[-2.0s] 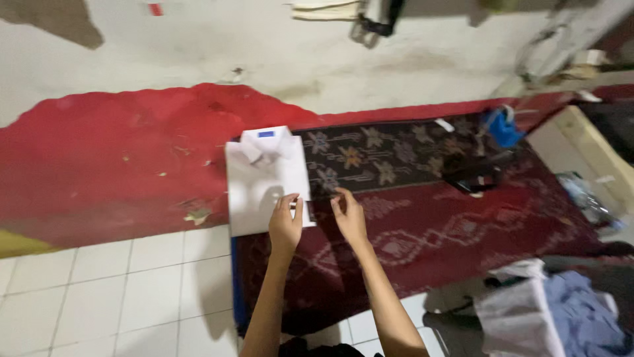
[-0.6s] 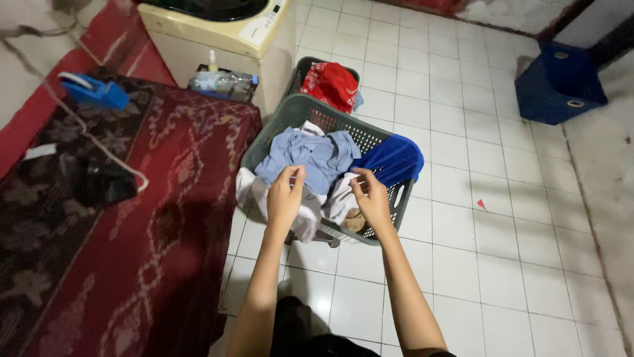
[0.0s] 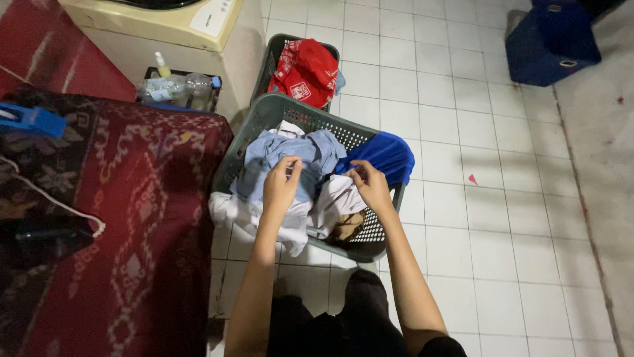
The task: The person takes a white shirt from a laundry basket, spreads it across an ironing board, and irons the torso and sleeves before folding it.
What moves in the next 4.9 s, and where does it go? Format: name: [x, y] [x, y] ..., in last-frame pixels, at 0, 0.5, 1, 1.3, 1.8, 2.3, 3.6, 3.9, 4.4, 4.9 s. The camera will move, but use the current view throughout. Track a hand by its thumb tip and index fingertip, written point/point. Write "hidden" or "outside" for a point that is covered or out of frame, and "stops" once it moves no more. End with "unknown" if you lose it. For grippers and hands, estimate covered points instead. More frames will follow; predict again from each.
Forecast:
white long-sleeved shirt: [228, 209] [228, 209] [228, 209] [228, 209] [228, 209] [259, 196] [275, 166] [277, 158] [297, 138] [299, 280]
white garment with elastic waistband: [287, 230] [264, 220] [276, 204] [291, 200] [302, 119] [313, 142] [331, 180] stops
left hand: [300, 163]/[299, 161] [304, 208]/[285, 203] [308, 225]/[294, 220] [286, 224]/[284, 228] [282, 208]/[268, 204] [261, 201]/[241, 192] [230, 124]/[230, 112] [282, 137]/[240, 116] [257, 187]/[248, 180] [159, 336]/[98, 353]
right hand: [353, 172]/[352, 163] [327, 185]/[321, 179] [294, 186]/[285, 197] [304, 154]/[291, 160] [318, 84]/[309, 71] [296, 167]/[295, 147] [285, 154]/[279, 144] [292, 113]/[291, 105] [342, 63]/[326, 55] [293, 161]/[291, 123]

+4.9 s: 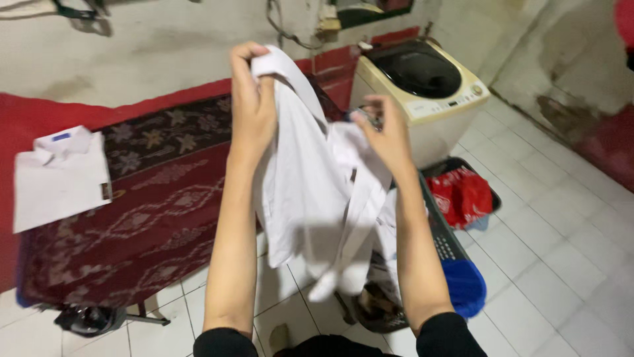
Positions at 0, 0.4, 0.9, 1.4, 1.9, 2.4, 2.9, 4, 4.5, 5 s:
white long-sleeved shirt: [312, 183] [256, 230] [179, 220] [139, 235] [100, 236] [116, 227] [171, 178] [230, 198] [231, 191] [234, 198]
black clothes iron: [259, 117] [259, 117] [259, 117] [259, 117] [259, 117] [259, 117] [259, 117] [259, 117] [271, 117] [275, 109]
left hand: [267, 71]/[261, 51] [205, 157]/[212, 143] [52, 173]/[42, 159] outside outside outside outside [173, 160]/[172, 164] [185, 154]/[180, 156] [195, 156]/[193, 155]
right hand: [355, 117]/[367, 101] [259, 148]/[252, 135] [156, 146]/[152, 136] [95, 162]/[94, 159] [120, 175]/[123, 179] [188, 124]/[181, 122] [251, 72]/[255, 74] [265, 139]/[276, 136] [281, 128]/[282, 121] [281, 120]/[284, 113]

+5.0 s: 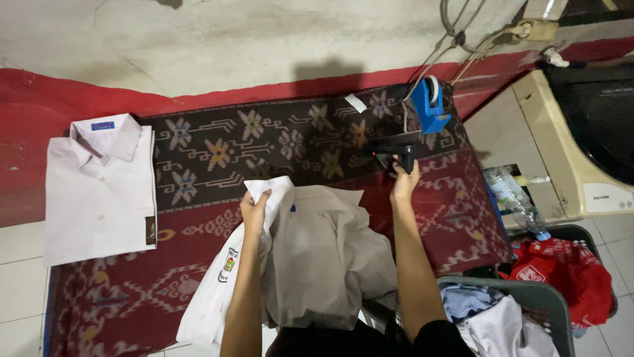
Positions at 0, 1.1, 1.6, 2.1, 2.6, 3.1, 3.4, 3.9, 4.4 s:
white long-sleeved shirt: [302, 256] [301, 252] [305, 247] [303, 253] [299, 244] [298, 239] [300, 239] [301, 240] [305, 242]
black clothes iron: [394, 152] [400, 149] [400, 149] [400, 149] [400, 149] [400, 149] [400, 149] [400, 149] [361, 112]
left hand: [268, 191]/[266, 186] [221, 195]/[204, 192] [227, 195]/[223, 183] [216, 192]/[216, 191] [223, 177]/[219, 175] [225, 173]/[220, 172] [221, 174]/[216, 174] [222, 179]/[211, 184] [229, 182]/[219, 183]
right hand: [395, 164]/[403, 157] [373, 172]/[385, 171] [378, 182]/[379, 170] [381, 176]/[383, 175] [365, 167]/[370, 165] [366, 161]/[370, 161] [369, 164]/[373, 163] [389, 166]/[407, 165] [361, 128]/[374, 119]

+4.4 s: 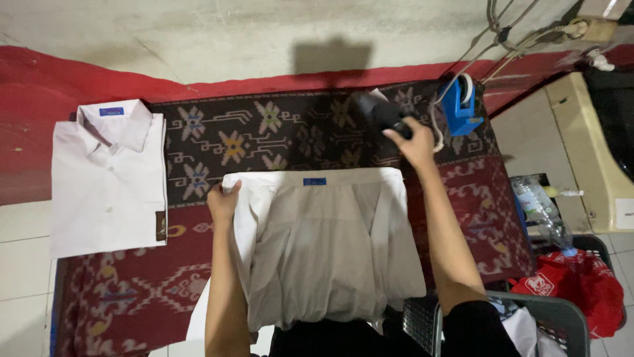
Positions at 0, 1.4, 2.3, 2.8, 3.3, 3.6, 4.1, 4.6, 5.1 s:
black clothes iron: [386, 116] [370, 165] [348, 171] [357, 174] [306, 176] [332, 179] [319, 182] [303, 171] [271, 172]
left hand: [239, 183]/[227, 183] [229, 176]/[231, 180] [225, 175]/[228, 180] [226, 179]/[229, 182] [231, 176]/[234, 176] [223, 179]/[226, 180] [229, 178]/[231, 181] [223, 190]/[223, 196] [217, 192]/[215, 196]
right hand: [386, 133]/[400, 124] [367, 168]/[382, 156] [344, 173]/[355, 161] [356, 174]/[368, 162] [298, 174]/[314, 160] [328, 180]/[339, 165] [312, 181]/[330, 168] [297, 170]/[315, 158] [262, 175]/[279, 160]

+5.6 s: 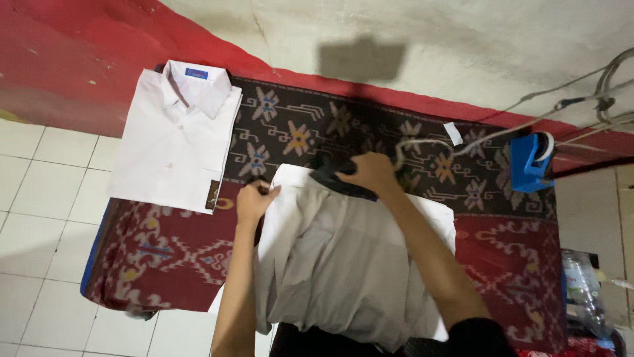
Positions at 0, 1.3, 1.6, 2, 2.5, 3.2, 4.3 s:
white long-sleeved shirt: [345, 258] [350, 260] [350, 260] [350, 260] [350, 260] [344, 265] [346, 274]
black clothes iron: [345, 178] [324, 172] [357, 182] [461, 208] [503, 192] [497, 204] [497, 204]
left hand: [277, 187]/[268, 187] [280, 188]/[254, 168] [279, 188]/[255, 167] [277, 185]/[253, 166] [276, 184]/[254, 166] [279, 200]/[267, 191] [291, 244]/[277, 236]
right hand: [337, 176]/[356, 169] [314, 168]/[332, 160] [348, 179]/[368, 173] [460, 204]/[477, 198] [547, 202]/[528, 205] [481, 229]/[487, 236] [361, 284]/[367, 257]

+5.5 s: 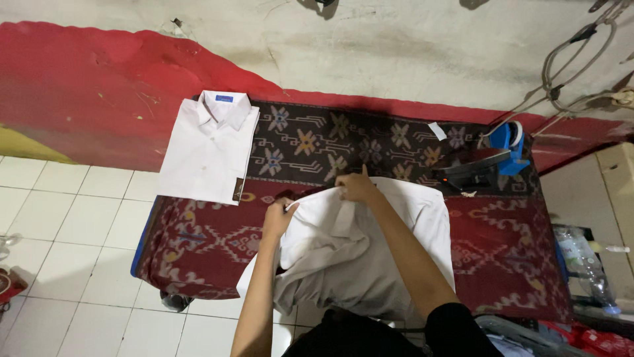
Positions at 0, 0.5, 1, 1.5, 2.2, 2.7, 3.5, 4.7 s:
white long-sleeved shirt: [352, 248] [350, 249] [354, 248] [366, 250] [500, 292] [436, 255] [433, 235] [437, 262]
left hand: [297, 204]/[293, 203] [296, 201]/[290, 203] [304, 214]/[294, 211] [307, 229]/[309, 220] [307, 209]/[313, 199] [311, 196]/[309, 186] [289, 168]/[271, 159] [281, 212]/[280, 202]
right hand: [341, 197]/[340, 189] [353, 173]/[362, 166] [359, 176]/[353, 178] [435, 188]/[423, 178] outside [534, 248]/[530, 237] [435, 190]/[436, 182] [427, 260]/[420, 233]

